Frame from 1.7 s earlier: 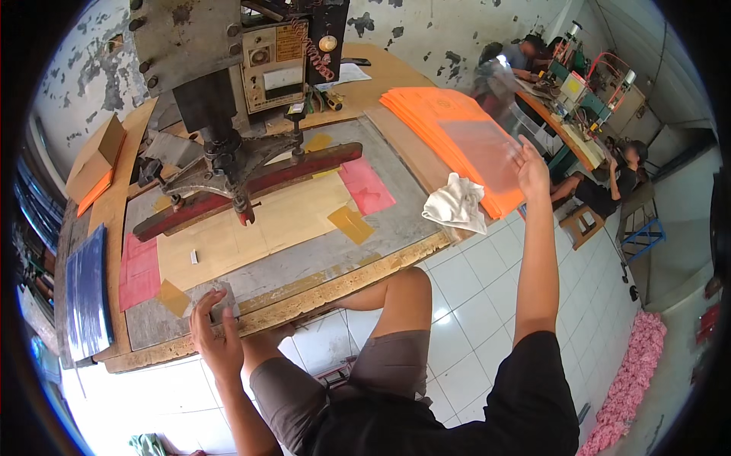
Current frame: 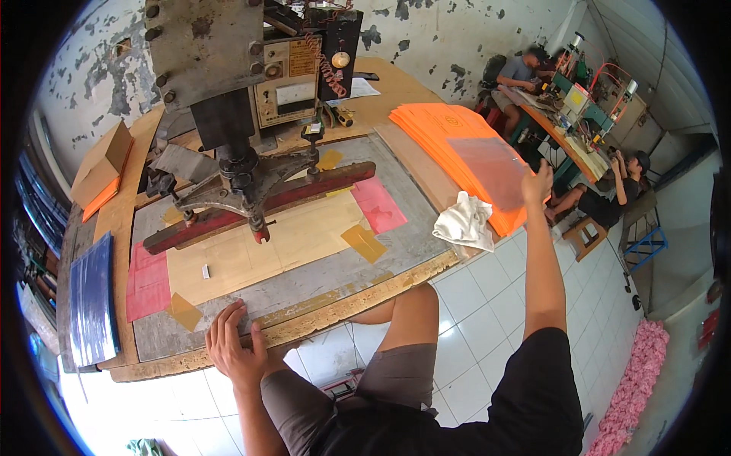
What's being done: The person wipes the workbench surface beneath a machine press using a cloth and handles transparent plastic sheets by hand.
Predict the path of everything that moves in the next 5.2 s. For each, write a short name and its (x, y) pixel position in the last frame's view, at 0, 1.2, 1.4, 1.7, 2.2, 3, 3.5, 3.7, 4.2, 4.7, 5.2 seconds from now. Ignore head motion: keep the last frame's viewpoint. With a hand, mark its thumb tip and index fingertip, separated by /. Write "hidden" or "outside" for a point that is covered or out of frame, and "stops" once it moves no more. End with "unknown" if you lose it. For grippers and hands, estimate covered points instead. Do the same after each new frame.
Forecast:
left hand: (250, 324)/(241, 310) (107, 320)/(100, 311) (116, 330)/(109, 321) (116, 329)/(112, 322) (111, 336)/(110, 327) (118, 354)/(117, 346) (119, 352)/(117, 344) (116, 348)/(116, 342) (109, 337)/(109, 334) (113, 343)/(111, 336) (118, 347)/(112, 332)
right hand: (530, 167)/(546, 165) (401, 229)/(404, 205) (401, 229)/(406, 210) (405, 230)/(410, 213) (407, 229)/(411, 214) (413, 224)/(416, 212) stops

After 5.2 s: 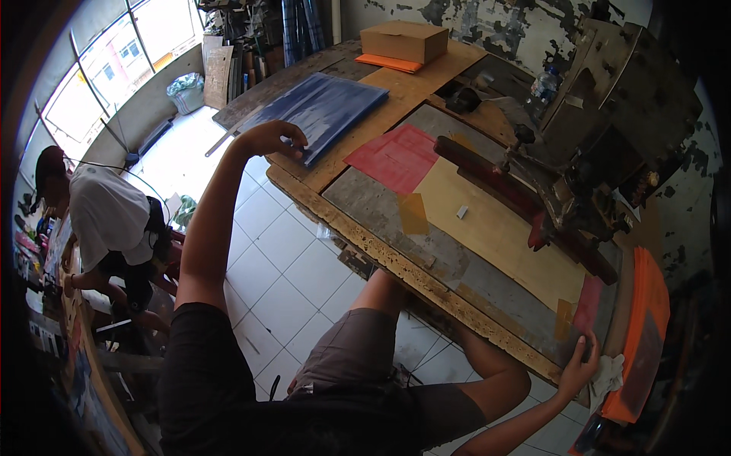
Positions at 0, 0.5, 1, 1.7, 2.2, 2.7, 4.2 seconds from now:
left hand: (298, 160)/(303, 146) (300, 166)/(308, 150) (301, 163)/(308, 150) (309, 144)/(311, 150) (307, 148)/(314, 142) (282, 106)/(264, 107) (289, 106)/(270, 107)
right hand: (584, 338)/(589, 333) (584, 338)/(589, 333) (584, 339)/(589, 333) (584, 338)/(588, 333) (585, 342)/(589, 336) (575, 344)/(582, 336) (307, 175)/(309, 150)

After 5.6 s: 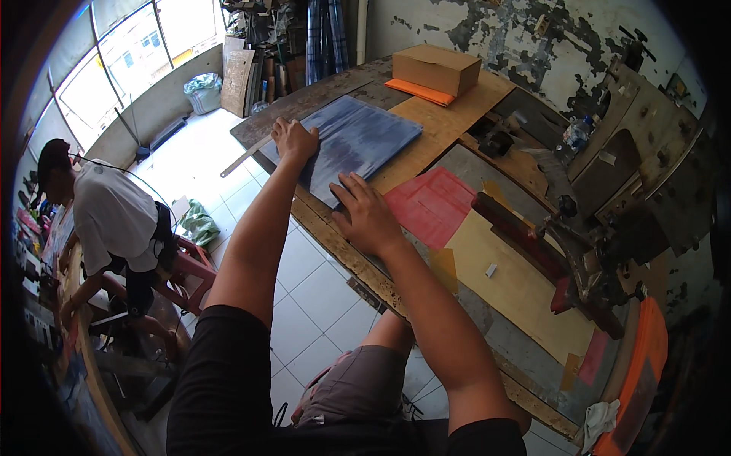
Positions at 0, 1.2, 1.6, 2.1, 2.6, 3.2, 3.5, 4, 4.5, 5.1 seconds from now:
white cloth: (601, 420) (601, 420) (601, 420) (601, 420) (601, 420) (601, 420) (601, 420) (601, 420) (600, 409) (531, 343)
transparent plastic sheet: (343, 146) (344, 147) (344, 146) (344, 147) (347, 146) (355, 140) (388, 173) (510, 356) stops
left hand: (314, 128)/(293, 127) (314, 129)/(299, 125) (316, 128)/(298, 119) (318, 129)/(303, 122) (318, 126)/(312, 121) (325, 137)/(328, 135) (289, 217)/(289, 218) (468, 360)/(476, 324) (464, 382)/(474, 364) (463, 393)/(484, 374)
right hand: (335, 213)/(335, 185) (335, 214)/(335, 185) (335, 215)/(335, 185) (335, 214)/(334, 185) (337, 215)/(336, 185) (331, 202)/(350, 171) (394, 221)/(430, 181) (549, 409)/(573, 395) (602, 406)/(610, 401) (515, 357)/(527, 341)

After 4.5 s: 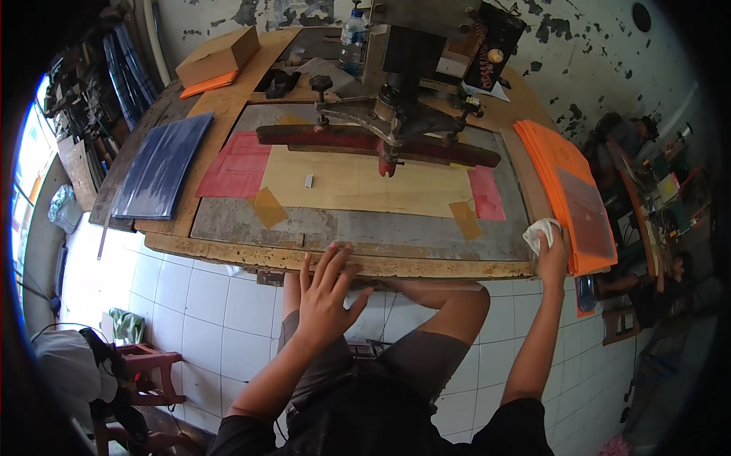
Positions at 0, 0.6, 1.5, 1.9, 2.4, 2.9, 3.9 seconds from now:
white cloth: (540, 235) (398, 218) (433, 212) (427, 212) (422, 211) (443, 206) (358, 228)
transparent plastic sheet: (405, 245) (404, 243) (398, 256) (394, 258) (391, 257) (404, 251) (400, 254)
left hand: (364, 290)/(357, 269) (377, 301)/(379, 272) (167, 425)/outside (179, 430)/outside (175, 448)/outside (374, 299)/(372, 270) (371, 300)/(372, 271)
right hand: (540, 231)/(547, 222) (396, 239)/(395, 219) (428, 217)/(431, 198) (423, 218)/(426, 199) (421, 218)/(425, 198) (439, 212)/(446, 190) (363, 241)/(354, 221)

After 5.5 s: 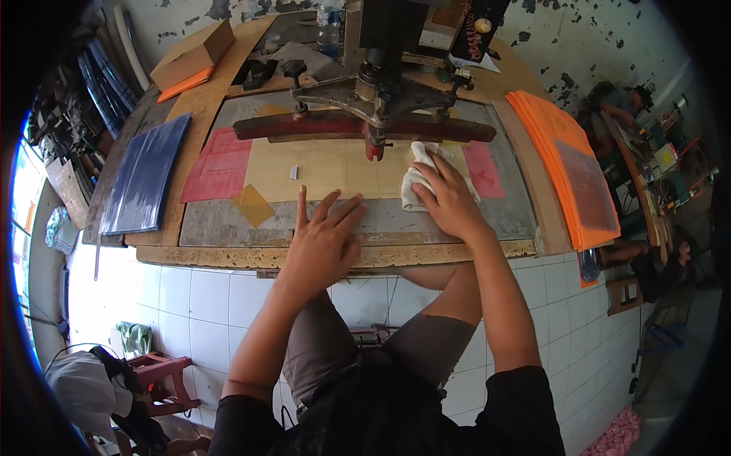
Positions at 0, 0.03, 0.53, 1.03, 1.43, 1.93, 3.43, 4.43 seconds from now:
white cloth: (424, 176) (424, 175) (373, 191) (411, 195) (386, 247) (378, 209) (437, 219) (519, 237)
left hand: (359, 242)/(359, 205) (357, 241)/(358, 203) (355, 242)/(334, 176) (356, 245)/(349, 187) (348, 240)/(356, 209) (351, 239)/(345, 184) (362, 241)/(360, 196) (369, 245)/(364, 197)
right hand: (415, 190)/(416, 167) (415, 188)/(416, 165) (374, 210)/(369, 184) (426, 216)/(422, 189) (381, 280)/(371, 249) (358, 240)/(358, 211) (425, 248)/(432, 216) (516, 253)/(525, 236)

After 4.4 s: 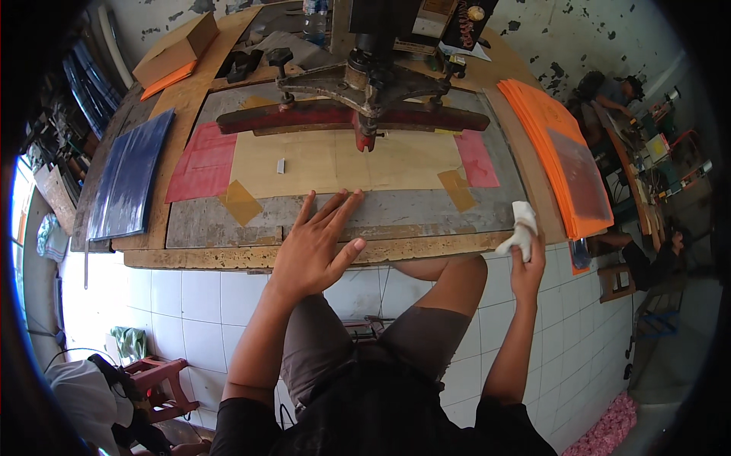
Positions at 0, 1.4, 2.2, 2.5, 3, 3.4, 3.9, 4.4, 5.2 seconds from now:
white cloth: (520, 229) (436, 220) (519, 217) (532, 218) (532, 218) (532, 218) (519, 202) (388, 231) (337, 192)
transparent plastic sheet: (380, 215) (384, 220) (387, 222) (397, 239) (403, 275) (404, 193) (389, 225) (390, 222) (384, 223)
left hand: (363, 240)/(356, 190) (365, 246)/(358, 198) (362, 256)/(357, 207) (361, 289)/(359, 244) (370, 314)/(382, 302) (355, 286)/(343, 260) (347, 267)/(342, 238) (351, 270)/(341, 251) (354, 270)/(347, 249)
right hand: (512, 243)/(521, 226) (432, 228)/(430, 199) (506, 174)/(515, 160) (528, 178)/(534, 168) (453, 294)/(455, 283) (513, 216)/(511, 199) (512, 202)/(525, 182) (401, 241)/(397, 212) (352, 210)/(342, 193)

